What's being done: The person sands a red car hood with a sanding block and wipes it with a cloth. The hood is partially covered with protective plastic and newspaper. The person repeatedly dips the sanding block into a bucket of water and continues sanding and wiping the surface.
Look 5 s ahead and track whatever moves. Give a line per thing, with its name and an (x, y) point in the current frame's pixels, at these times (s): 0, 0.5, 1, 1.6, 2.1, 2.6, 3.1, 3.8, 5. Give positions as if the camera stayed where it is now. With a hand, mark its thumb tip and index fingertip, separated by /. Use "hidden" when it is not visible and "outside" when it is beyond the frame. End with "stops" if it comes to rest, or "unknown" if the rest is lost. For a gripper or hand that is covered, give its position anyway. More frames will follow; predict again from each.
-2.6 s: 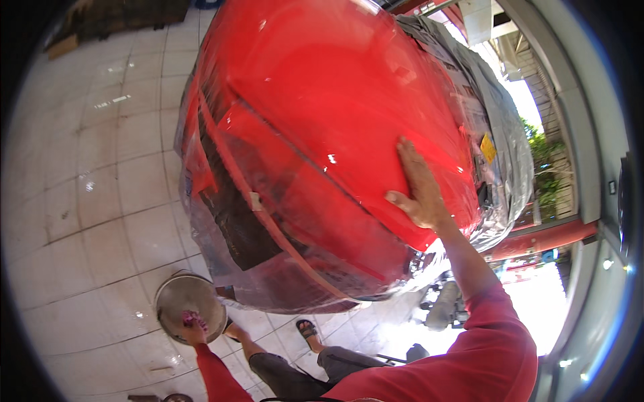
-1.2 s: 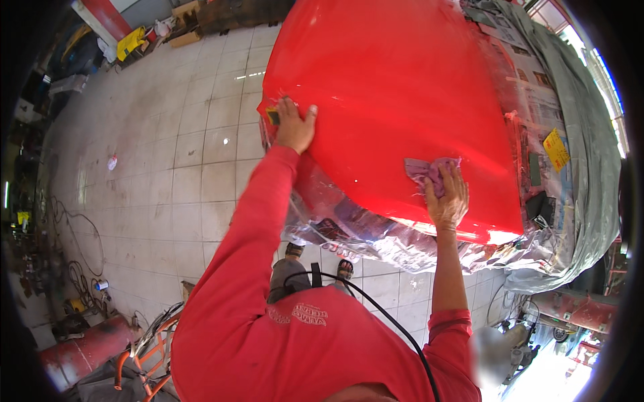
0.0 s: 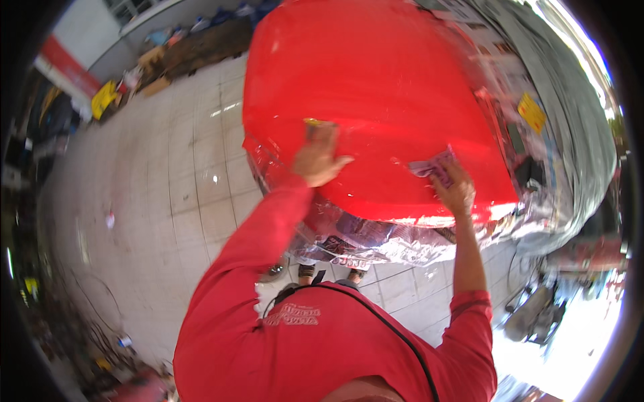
yellow sanding block with dark sandpaper: (319, 129) (431, 132) (464, 129) (466, 126) (447, 133) (344, 130) (438, 163) (409, 178) (404, 188)
pink-purple cloth: (433, 167) (476, 167) (496, 168) (501, 171) (506, 181) (506, 178) (504, 178) (494, 170) (463, 134)
left hand: (350, 158)/(332, 126) (425, 167)/(439, 145) (453, 158)/(471, 139) (459, 154)/(474, 136) (431, 169)/(454, 146) (347, 170)/(361, 138) (449, 207)/(453, 177) (424, 188)/(428, 168) (430, 183)/(403, 176)
right hand: (434, 176)/(443, 161) (472, 173)/(481, 165) (488, 166)/(497, 167) (499, 169)/(505, 171) (503, 180)/(509, 182) (504, 179)/(511, 180) (501, 178)/(508, 167) (492, 172)/(496, 164) (465, 144)/(460, 131)

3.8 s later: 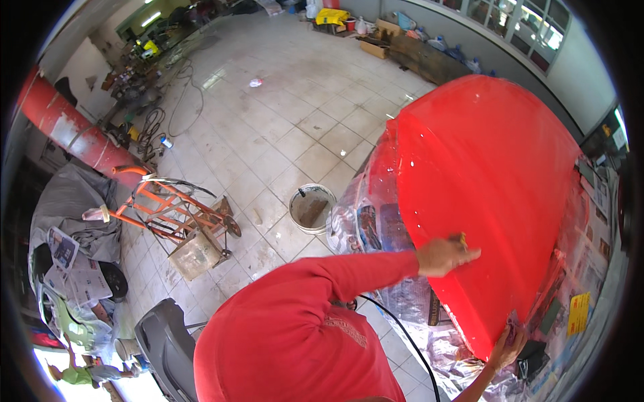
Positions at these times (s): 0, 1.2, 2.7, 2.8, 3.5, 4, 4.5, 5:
yellow sanding block with dark sandpaper: (458, 242) (448, 242) (460, 221) (478, 242) (498, 296) (487, 307) (494, 335) (505, 322)
pink-purple cloth: (511, 329) (520, 269) (519, 260) (521, 260) (523, 260) (522, 257) (516, 250) (516, 252)
left hand: (459, 261)/(475, 251) (466, 266)/(456, 236) (470, 249)/(458, 215) (481, 275)/(476, 239) (493, 329)/(508, 291) (487, 335)/(500, 297) (492, 357)/(506, 325) (506, 343)/(514, 309)
right hand: (508, 327)/(517, 327) (515, 278)/(521, 264) (510, 266)/(517, 255) (512, 267)/(519, 256) (518, 266)/(525, 256) (519, 262)/(524, 252) (512, 260)/(513, 246) (514, 261)/(511, 248)

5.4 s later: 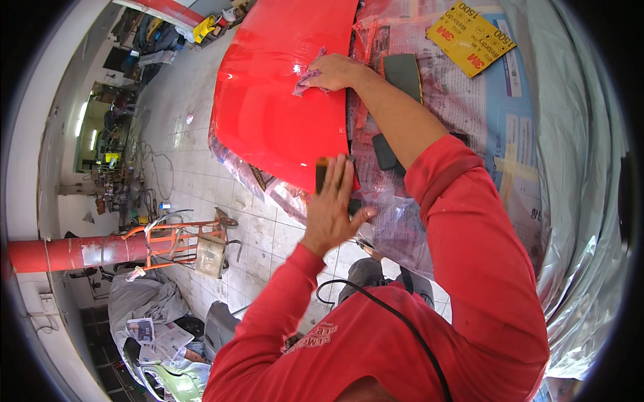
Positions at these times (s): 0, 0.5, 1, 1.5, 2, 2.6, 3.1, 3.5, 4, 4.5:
yellow sanding block with dark sandpaper: (325, 174) (297, 164) (279, 178) (267, 172) (260, 171) (258, 174) (263, 240) (252, 255) (242, 270) (234, 281)
pink-purple cloth: (309, 76) (310, 78) (313, 80) (322, 74) (320, 74) (340, 64) hidden hidden hidden (216, 233)
left hand: (373, 202)/(341, 154) (329, 178)/(303, 146) (308, 170)/(277, 158) (287, 147)/(261, 155) (285, 143)/(258, 154) (297, 181)/(268, 162) (262, 244)/(263, 236) (262, 258)/(264, 261) (316, 289)/(325, 296) (226, 278)/(237, 273)
right hand: (304, 85)/(312, 77) (307, 88)/(310, 76) (313, 92)/(311, 75) (322, 86)/(317, 67) (321, 85)/(316, 67) (334, 75)/(336, 55) (303, 128)/(301, 115) (232, 200)/(232, 193) (225, 196)/(225, 186) (208, 235)/(213, 234)

